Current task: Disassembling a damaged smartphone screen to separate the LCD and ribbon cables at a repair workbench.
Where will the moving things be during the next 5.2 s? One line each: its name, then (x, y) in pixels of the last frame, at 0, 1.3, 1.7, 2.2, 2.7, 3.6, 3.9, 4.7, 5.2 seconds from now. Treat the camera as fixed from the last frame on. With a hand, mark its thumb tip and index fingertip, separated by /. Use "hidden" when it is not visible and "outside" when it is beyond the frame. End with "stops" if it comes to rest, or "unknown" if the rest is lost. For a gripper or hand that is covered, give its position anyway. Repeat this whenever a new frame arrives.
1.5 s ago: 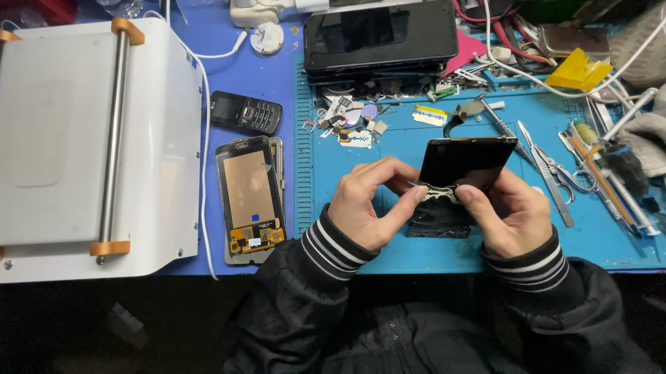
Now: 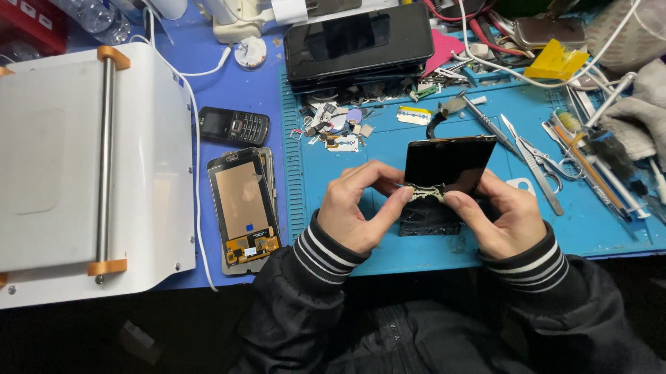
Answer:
right hand: (453, 203)/(449, 179) (450, 198)/(451, 183) (451, 208)/(450, 190) (451, 201)/(453, 194) (453, 184)/(461, 189) (460, 206)/(463, 195) (482, 179)/(480, 191) (452, 200)/(452, 198) (455, 209)/(449, 190)

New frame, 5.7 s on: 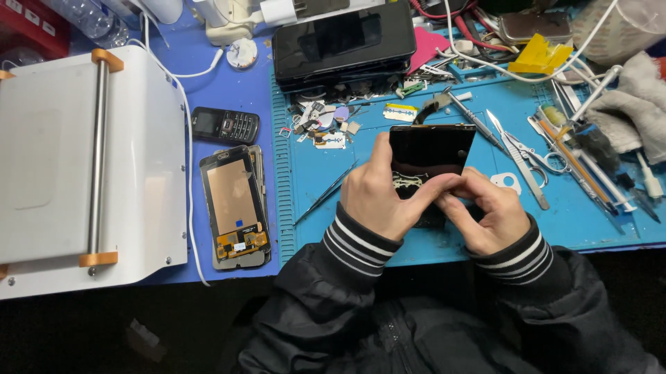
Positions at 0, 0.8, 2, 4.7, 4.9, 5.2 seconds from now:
left hand: (450, 176)/(406, 148) (430, 193)/(420, 155) (429, 189)/(400, 162) (416, 189)/(408, 161) (407, 186)/(404, 158) (430, 201)/(415, 165)

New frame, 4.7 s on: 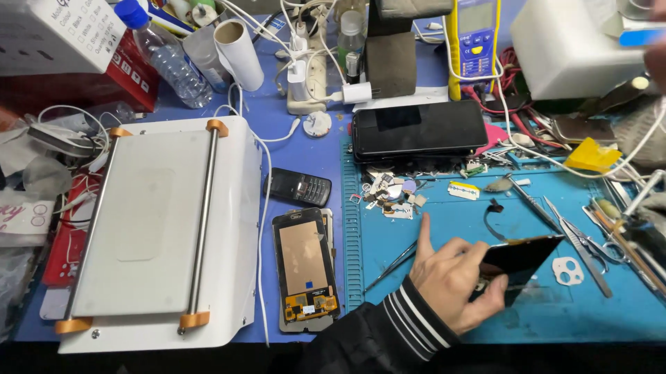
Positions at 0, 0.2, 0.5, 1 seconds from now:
left hand: (501, 282)/(487, 252) (496, 279)/(485, 249) (526, 299)/(499, 259) (504, 289)/(501, 261)

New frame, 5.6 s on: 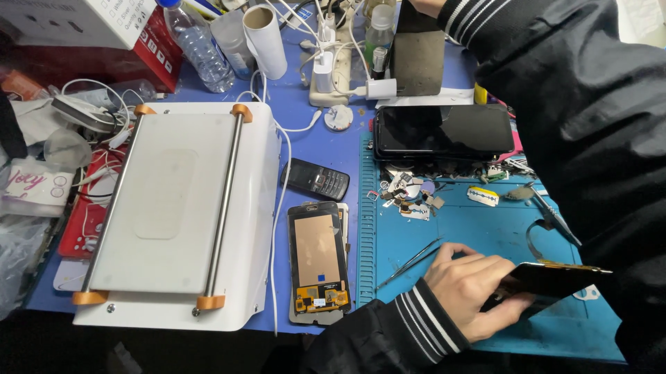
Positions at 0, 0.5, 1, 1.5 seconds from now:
black smartphone screen with ribbon cable: (539, 288) (542, 283) (528, 285) (516, 279)
left hand: (525, 297)/(513, 287) (525, 296)/(515, 283) (512, 302)/(510, 263) (533, 336)/(502, 275)

